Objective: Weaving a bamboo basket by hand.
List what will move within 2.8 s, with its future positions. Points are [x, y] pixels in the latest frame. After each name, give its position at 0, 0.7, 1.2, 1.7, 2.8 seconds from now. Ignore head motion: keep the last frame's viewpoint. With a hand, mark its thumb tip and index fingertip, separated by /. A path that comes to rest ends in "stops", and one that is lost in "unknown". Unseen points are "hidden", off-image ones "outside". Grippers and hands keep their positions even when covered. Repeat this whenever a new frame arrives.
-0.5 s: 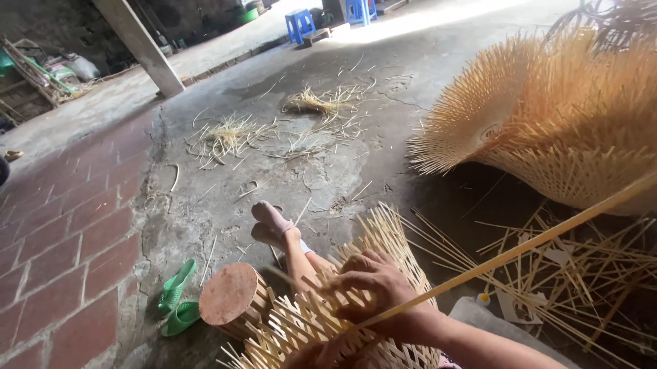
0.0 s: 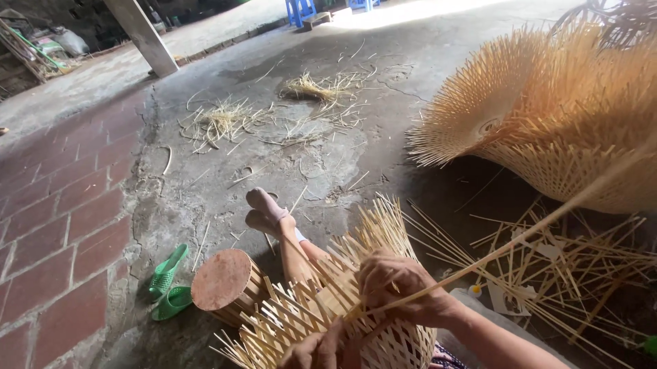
long bamboo strip: [503, 248] [493, 171] [412, 235] [404, 255] [412, 263]
right hand: [361, 299]/[368, 298] [363, 338]/[360, 327] [359, 291]/[359, 290] [357, 300]/[363, 291] [368, 307]/[377, 303]

